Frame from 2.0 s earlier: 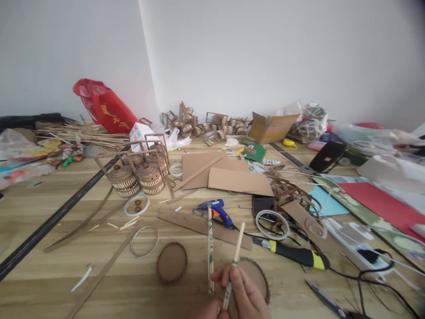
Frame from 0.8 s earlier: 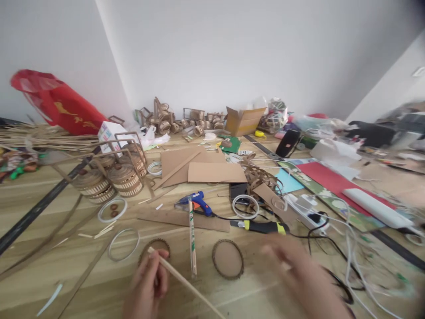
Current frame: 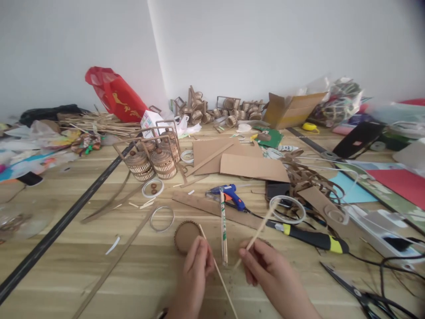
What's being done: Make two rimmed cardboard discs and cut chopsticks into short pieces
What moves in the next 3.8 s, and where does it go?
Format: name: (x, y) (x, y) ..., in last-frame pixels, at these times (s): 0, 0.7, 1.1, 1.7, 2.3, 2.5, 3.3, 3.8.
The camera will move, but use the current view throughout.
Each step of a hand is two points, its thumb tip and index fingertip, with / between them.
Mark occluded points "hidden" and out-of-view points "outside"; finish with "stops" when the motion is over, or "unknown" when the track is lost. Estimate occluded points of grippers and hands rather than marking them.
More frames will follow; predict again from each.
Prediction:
bare wooden chopstick: (256, 236) (233, 234) (214, 228) (229, 230) (237, 235) (228, 237) stops
left hand: (206, 236)/(208, 256) (232, 257)/(237, 279) (225, 247)/(232, 261) (233, 260)/(239, 277) (241, 271)/(242, 287) (237, 267)/(238, 283) (235, 266)/(235, 280) (234, 263)/(234, 279)
right hand: (237, 244)/(243, 263) (226, 256)/(223, 247) (224, 271)/(220, 241) (229, 256)/(228, 257) (227, 261)/(233, 275) (261, 269)/(254, 269) (355, 279)/(352, 280) (338, 222)/(328, 225)

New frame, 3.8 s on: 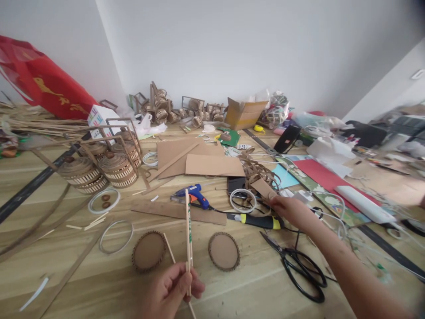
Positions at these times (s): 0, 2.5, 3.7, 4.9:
bare wooden chopstick: (189, 244) (193, 241) (178, 241) (196, 266)
blue and black pliers: hidden (253, 235) (215, 265) (215, 308)
brown cardboard rectangle: (267, 191) (299, 225) stops
left hand: (193, 268)/(197, 282) (209, 300)/(215, 312) (190, 260)/(194, 268) (199, 300)/(206, 315)
right hand: (276, 204)/(271, 208) (262, 234)/(247, 232) (195, 284)/(202, 263) outside

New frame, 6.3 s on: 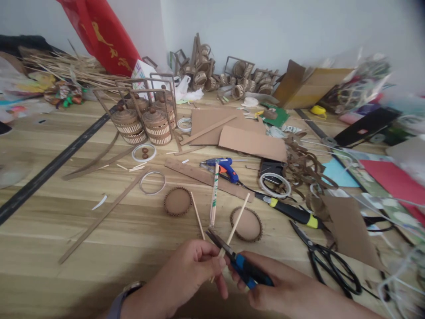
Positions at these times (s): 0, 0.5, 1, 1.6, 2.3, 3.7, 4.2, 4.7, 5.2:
bare wooden chopstick: (232, 234) (235, 236) (238, 233) (233, 231) (231, 232) (235, 231) (235, 229) (216, 206) (245, 225)
blue and black pliers: (238, 261) (240, 263) (241, 265) (238, 261) (237, 259) (236, 262) (236, 258) (261, 253) (231, 231)
left hand: (236, 259)/(239, 281) (240, 260)/(243, 289) (237, 259)/(237, 287) (234, 247)/(235, 281) (232, 248)/(230, 270) (230, 250)/(223, 277) (232, 242)/(226, 268) (206, 225)/(206, 243) (202, 243)/(211, 245)
right hand: (254, 303)/(237, 286) (252, 299)/(240, 290) (249, 298)/(236, 288) (255, 302)/(225, 277) (244, 293)/(230, 278) (248, 301)/(223, 277) (234, 282)/(221, 264) (243, 258)/(239, 253) (224, 232)/(226, 236)

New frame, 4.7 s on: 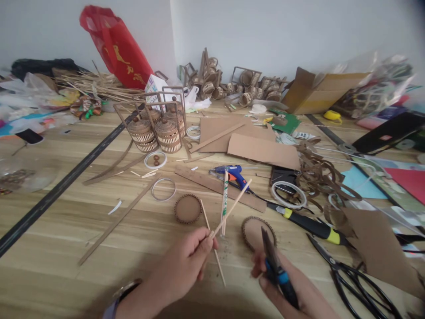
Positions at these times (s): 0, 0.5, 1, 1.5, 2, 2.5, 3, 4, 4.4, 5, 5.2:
bare wooden chopstick: (227, 215) (258, 237) (269, 238) (248, 244) (228, 233) (232, 223) (244, 239) (251, 248) (256, 248) stops
blue and black pliers: (277, 269) (243, 243) (258, 252) (242, 251) (243, 250) (242, 253) (266, 288) (255, 280) (258, 281) (257, 279) (257, 283)
short chopstick pieces: hidden hidden (221, 246) (230, 262) (224, 254) (226, 254) (232, 259) (236, 270) stops
left hand: (218, 235)/(217, 254) (213, 253)/(222, 256) (228, 238)/(225, 252) (249, 257)/(239, 273) (240, 238)/(235, 247) (242, 243)/(238, 252) (242, 263)/(239, 281) (250, 273)/(249, 301) (249, 274)/(251, 300) (250, 266)/(250, 292) (248, 269)/(249, 296)
right hand: (257, 274)/(252, 267) (235, 243)/(237, 248) (249, 254)/(246, 256) (242, 261)/(224, 226) (232, 255)/(232, 225) (233, 268)/(231, 238) (263, 311)/(259, 310) (259, 309)/(246, 302) (256, 305)/(246, 297) (259, 314)/(242, 295) outside/(248, 301)

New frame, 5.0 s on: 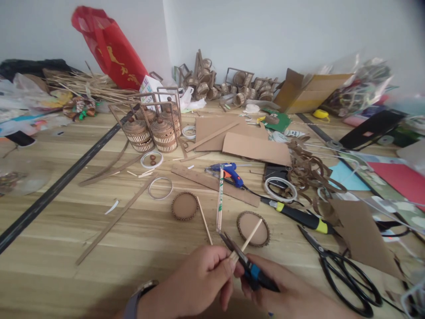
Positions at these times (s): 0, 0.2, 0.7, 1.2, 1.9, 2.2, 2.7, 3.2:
bare wooden chopstick: (249, 239) (250, 242) (248, 234) (235, 243) (247, 234) (248, 243) (232, 257) (229, 267)
blue and black pliers: (251, 269) (251, 271) (248, 262) (246, 245) (242, 236) (261, 248) (245, 244) (244, 250)
short chopstick pieces: (232, 259) (233, 260) (230, 250) (222, 249) (220, 241) (218, 234) (226, 245) (230, 253)
left hand: (243, 254)/(244, 280) (242, 258)/(243, 283) (238, 246)/(237, 269) (224, 251)/(224, 265) (218, 246)/(223, 253) (226, 229)/(224, 247) (243, 245)/(234, 261) (246, 258)/(239, 273)
right hand: (253, 299)/(237, 284) (253, 304)/(243, 289) (241, 282)/(234, 273) (239, 244)/(234, 236) (238, 234)/(239, 238) (246, 246)/(247, 253) (239, 247)/(238, 251) (238, 257)/(223, 230)

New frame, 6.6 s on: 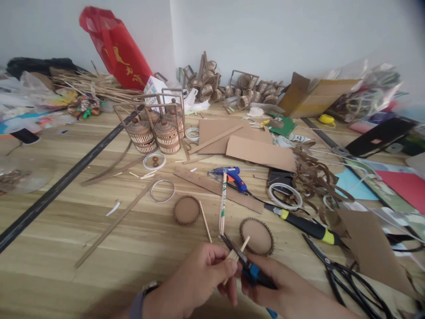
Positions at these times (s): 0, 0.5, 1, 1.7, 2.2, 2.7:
bare wooden chopstick: (242, 248) (242, 247) (242, 248) (226, 235) (230, 251) (230, 252)
blue and black pliers: (251, 269) (250, 267) (250, 270) (263, 266) (244, 252) (245, 247)
short chopstick pieces: (232, 257) (231, 257) (230, 257) (216, 241) (219, 245) (222, 248)
left hand: (244, 260)/(239, 282) (244, 258)/(240, 278) (242, 252)/(239, 278) (225, 242)/(225, 261) unknown
right hand: (246, 293)/(233, 284) (240, 285)/(236, 284) (246, 294)/(239, 287) (249, 269)/(246, 268) (236, 251)/(240, 256) (236, 244)/(241, 254)

